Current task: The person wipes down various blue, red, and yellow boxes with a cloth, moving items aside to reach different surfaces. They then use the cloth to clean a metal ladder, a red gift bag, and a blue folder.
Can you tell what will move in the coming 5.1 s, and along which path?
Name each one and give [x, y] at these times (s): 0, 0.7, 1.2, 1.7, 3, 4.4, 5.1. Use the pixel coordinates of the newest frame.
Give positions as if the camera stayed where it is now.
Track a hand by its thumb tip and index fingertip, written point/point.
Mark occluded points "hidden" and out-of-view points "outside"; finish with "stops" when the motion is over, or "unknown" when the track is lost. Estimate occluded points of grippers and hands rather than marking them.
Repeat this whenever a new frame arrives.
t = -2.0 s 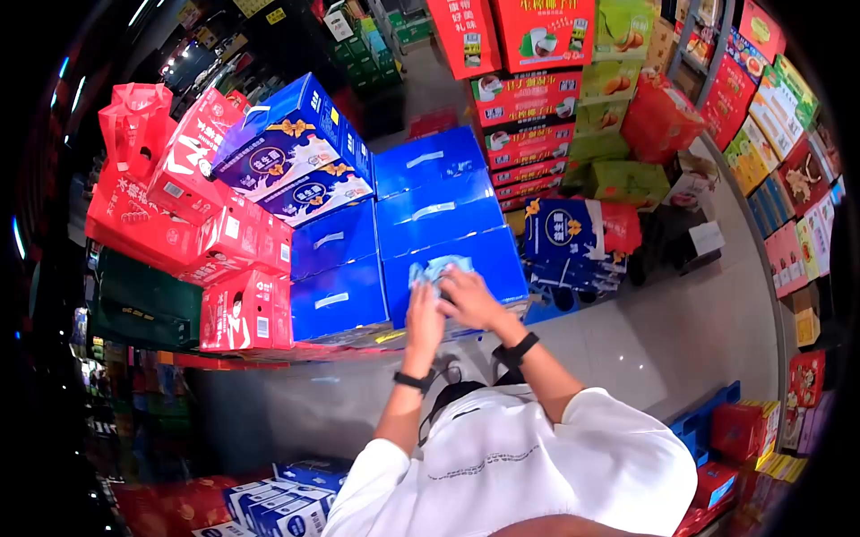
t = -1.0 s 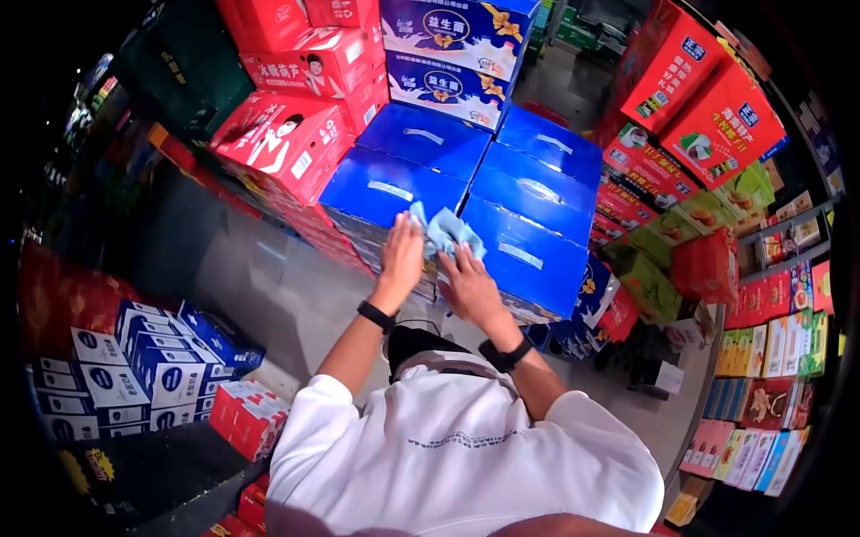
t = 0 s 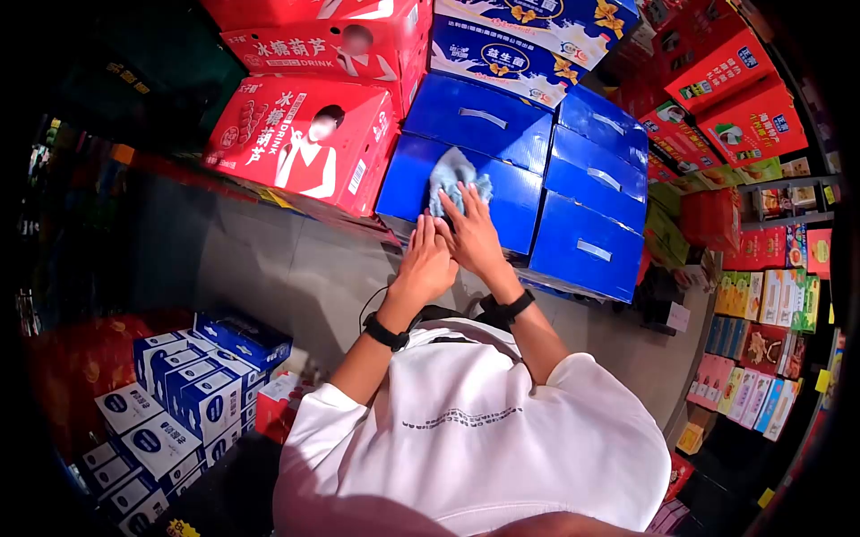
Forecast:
light blue cleaning cloth: [458, 181] [454, 170] [415, 126] [490, 112] [475, 117] [226, 145] [284, 108]
left hand: [444, 254]/[430, 219] [443, 249]/[440, 226] [421, 225]/[423, 211] [450, 152]/[444, 130] [499, 139]/[488, 128] [242, 167]/[241, 163] [268, 148]/[276, 135]
right hand: [432, 215]/[435, 186] [436, 205]/[445, 178] [430, 150]/[412, 127] [494, 133]/[487, 124] [451, 155]/[459, 122] [313, 202]/[323, 155] [324, 180]/[327, 149]

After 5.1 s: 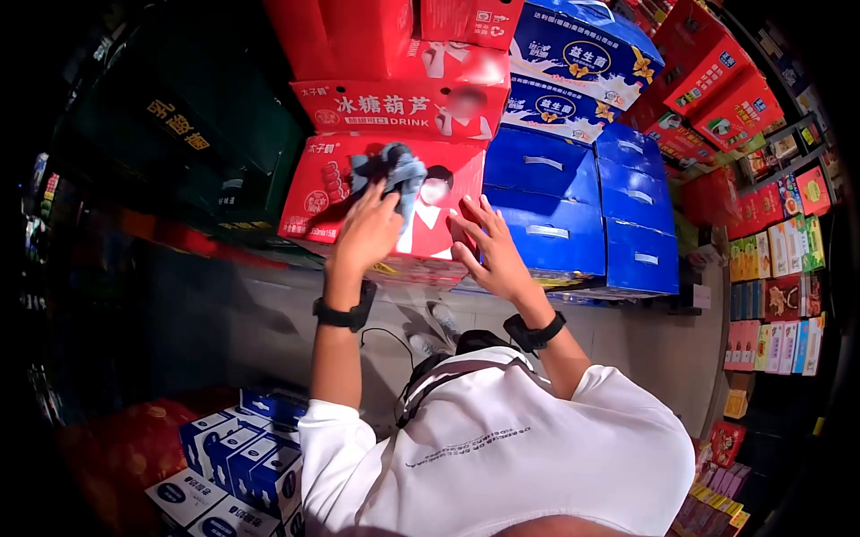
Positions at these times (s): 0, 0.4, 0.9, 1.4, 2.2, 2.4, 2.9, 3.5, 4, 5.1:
light blue cleaning cloth: [390, 173] [335, 156] [434, 193] [294, 221] [431, 193] [376, 193] [394, 184] [355, 188] [485, 179] [338, 240]
left hand: [383, 215]/[380, 201] [359, 179]/[353, 158] [431, 237]/[427, 225] [312, 239]/[298, 227] [430, 225]/[433, 203] [374, 218]/[377, 200] [390, 253]/[397, 235] [348, 248]/[348, 216] [486, 235]/[499, 211] [302, 272]/[309, 254]
right hand: [458, 243]/[454, 213] [458, 238]/[472, 190] [473, 242]/[467, 211] [477, 238]/[466, 209] [531, 168]/[497, 154] [509, 175]/[475, 161] [362, 211]/[370, 201] [322, 227]/[329, 213] [483, 202]/[480, 189] [325, 266]/[310, 243]

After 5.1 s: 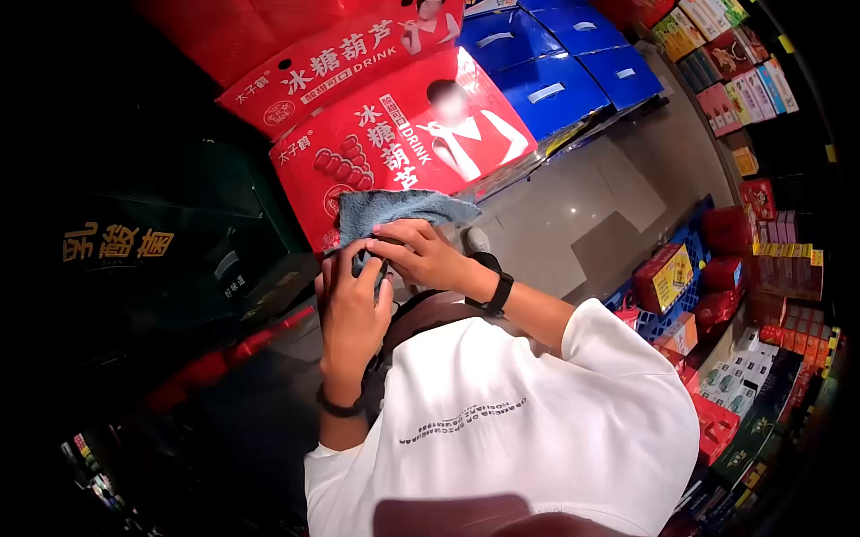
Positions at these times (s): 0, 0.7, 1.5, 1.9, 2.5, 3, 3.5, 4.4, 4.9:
light blue cleaning cloth: [392, 215] [471, 198] [385, 264] [388, 260] [549, 147] [553, 110] [565, 105] [644, 66] [650, 62]
left hand: [383, 279]/[376, 253] [345, 254]/[349, 229] [348, 253]/[349, 231] [347, 254]/[348, 231] [375, 241]/[370, 227] [578, 170]/[571, 126] [574, 147]/[563, 111] [641, 87]/[634, 64] [663, 81]/[647, 62]
right hand: [392, 257]/[368, 242] [448, 208]/[448, 197] [401, 272]/[400, 257] [432, 242]/[427, 225] [557, 133]/[561, 121] [555, 127]/[550, 105] [574, 134]/[572, 106] [655, 87]/[659, 74] [658, 77]/[657, 62]

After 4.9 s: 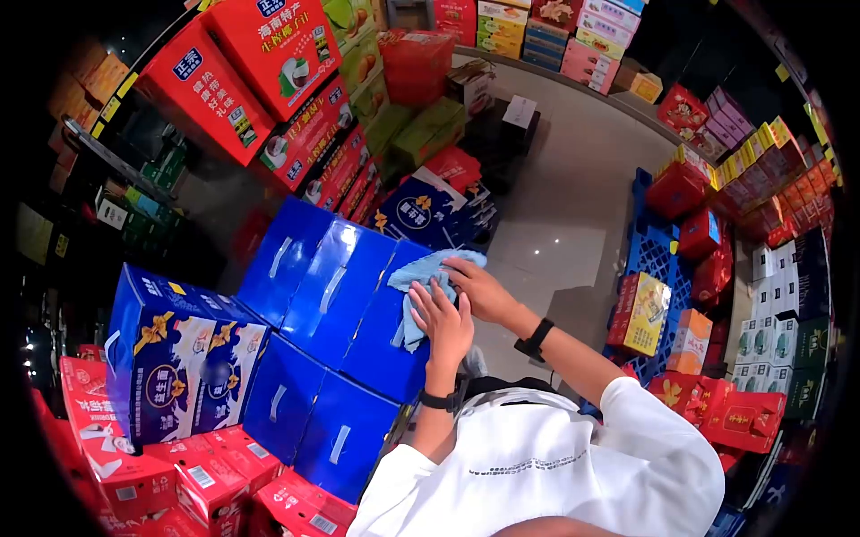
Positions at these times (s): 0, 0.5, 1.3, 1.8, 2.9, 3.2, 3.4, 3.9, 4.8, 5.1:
light blue cleaning cloth: [430, 282] [429, 317] [551, 173] [576, 107] [603, 34] [586, 9] outside outside outside outside
left hand: [461, 296]/[429, 279] [436, 320]/[402, 309] [547, 172]/[535, 178] [562, 113]/[562, 107] [597, 31]/[594, 27] [583, 5]/[582, 3] outside outside outside outside
right hand: [453, 293]/[440, 269] [454, 337]/[434, 319] [563, 165]/[554, 145] [596, 111]/[587, 105] [610, 40]/[608, 38] [592, 15]/[593, 19] outside/[573, 5] outside outside outside

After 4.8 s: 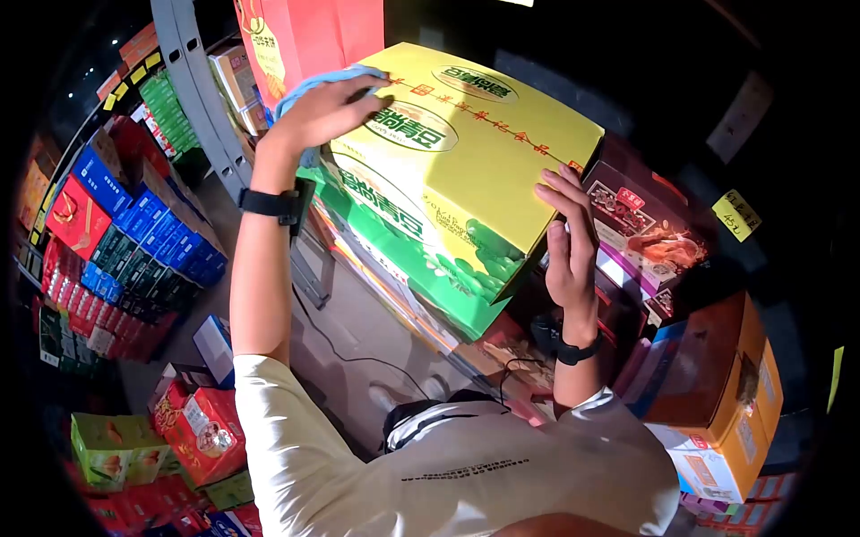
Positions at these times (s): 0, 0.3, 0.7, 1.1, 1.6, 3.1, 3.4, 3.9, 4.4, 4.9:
light blue cleaning cloth: [327, 97] [378, 105] [366, 95] [345, 86] [406, 129] [537, 213] [540, 236] [550, 228] [517, 292] [514, 318]
left hand: [400, 101]/[397, 80] [497, 173]/[516, 147] [426, 92]/[432, 74] [420, 97]/[434, 75] [473, 154]/[488, 112] [496, 195]/[516, 166] [530, 264]/[548, 237] [531, 270]/[544, 259] [486, 283]/[490, 283] [479, 321]/[472, 310]
right hand: [554, 212]/[541, 184] [557, 214]/[543, 184] [564, 216]/[544, 183] [564, 222]/[544, 185] [560, 227]/[547, 183] [545, 251]/[550, 231] [520, 299]/[522, 273] [523, 280]/[534, 250] [528, 289]/[530, 264] [491, 339]/[491, 311]

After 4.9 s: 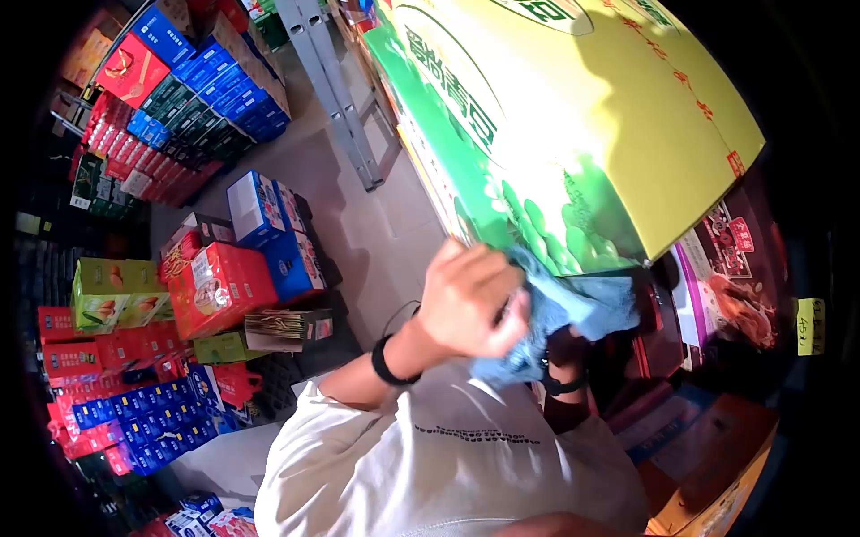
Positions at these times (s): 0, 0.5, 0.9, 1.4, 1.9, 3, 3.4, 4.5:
light blue cleaning cloth: [562, 311] [554, 317] [515, 274] [438, 145] [361, 64] [314, 63] [313, 71] [312, 61]
left hand: [516, 296]/[515, 278] [539, 323]/[512, 302] [485, 238]/[491, 216] [390, 124]/[403, 99] [350, 84]/[353, 53] [313, 61]/[302, 54] [315, 70]/[306, 67] [303, 64]/[296, 57]
right hand: [520, 322]/[538, 285] [516, 327]/[531, 296] [488, 297]/[509, 270] [424, 167]/[443, 156] [326, 79]/[343, 62] [332, 51]/[332, 57] [329, 55]/[326, 64] [321, 55]/[327, 55]

